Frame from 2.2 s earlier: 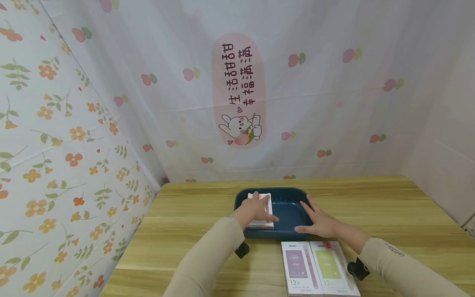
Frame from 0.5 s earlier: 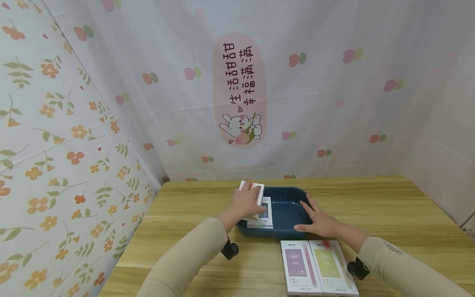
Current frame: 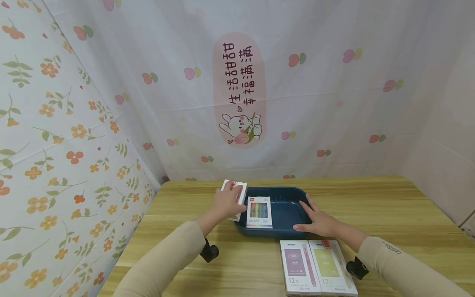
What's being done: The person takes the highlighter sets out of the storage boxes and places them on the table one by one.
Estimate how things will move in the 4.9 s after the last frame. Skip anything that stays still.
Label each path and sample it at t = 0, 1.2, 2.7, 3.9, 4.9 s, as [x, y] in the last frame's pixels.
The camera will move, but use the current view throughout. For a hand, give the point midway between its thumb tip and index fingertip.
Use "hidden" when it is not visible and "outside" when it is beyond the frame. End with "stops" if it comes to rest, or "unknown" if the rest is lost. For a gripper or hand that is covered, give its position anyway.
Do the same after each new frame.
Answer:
white and orange highlighter box: [232, 200] [207, 234] [219, 253] [247, 265] [264, 266]
left hand: [246, 198] [219, 230] [234, 252] [259, 268] [276, 270]

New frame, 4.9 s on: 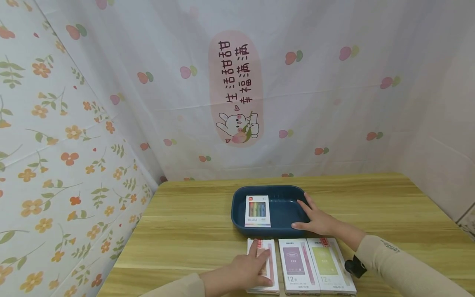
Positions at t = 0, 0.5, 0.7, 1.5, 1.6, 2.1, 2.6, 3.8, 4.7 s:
left hand: [275, 269] [278, 268] [279, 269] [279, 268] [279, 268] [282, 255] [275, 217] [274, 213] [274, 211]

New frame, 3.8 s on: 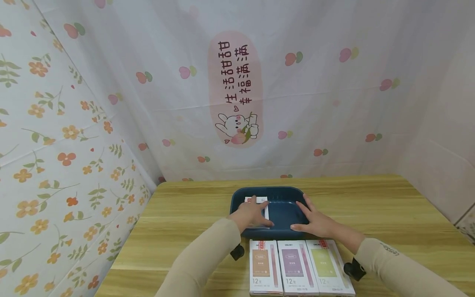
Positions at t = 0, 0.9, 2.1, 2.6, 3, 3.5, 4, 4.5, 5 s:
multicolor highlighter box: [257, 212] [256, 212] [255, 212] [253, 207] [253, 204] [248, 201] [239, 199] [229, 198] [216, 204]
left hand: [273, 214] [273, 213] [272, 209] [270, 204] [270, 201] [265, 196] [254, 193] [244, 191] [231, 196]

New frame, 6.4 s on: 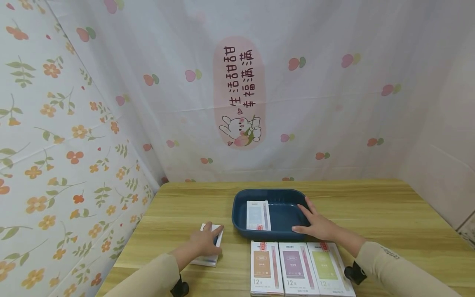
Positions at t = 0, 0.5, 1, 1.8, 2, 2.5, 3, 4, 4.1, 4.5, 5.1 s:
multicolor highlighter box: [208, 245] [209, 247] [213, 252] [222, 257] [224, 258] [229, 262] [233, 265] stops
left hand: [223, 240] [226, 243] [228, 250] [238, 257] [240, 259] [246, 263] [250, 266] [251, 264] [249, 261] [245, 242] [257, 210]

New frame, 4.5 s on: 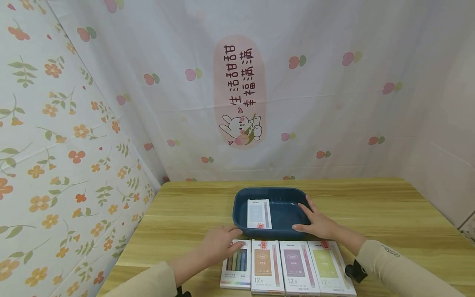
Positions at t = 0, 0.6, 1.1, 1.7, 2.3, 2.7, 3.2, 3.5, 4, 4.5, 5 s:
left hand: [246, 240] [258, 209] [270, 204] [273, 213] [273, 213] [273, 211] [274, 212] [275, 211] [274, 211] [276, 208] [274, 203]

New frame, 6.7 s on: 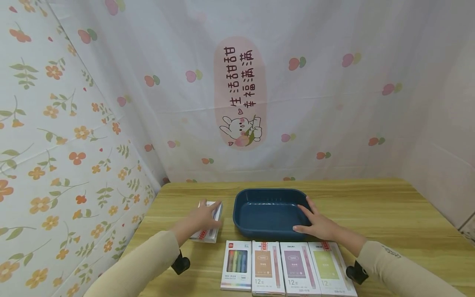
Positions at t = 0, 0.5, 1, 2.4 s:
white and pale blue highlighter box: [207, 221] [204, 244] [202, 249] [207, 261]
left hand: [223, 214] [221, 236] [219, 243] [221, 259]

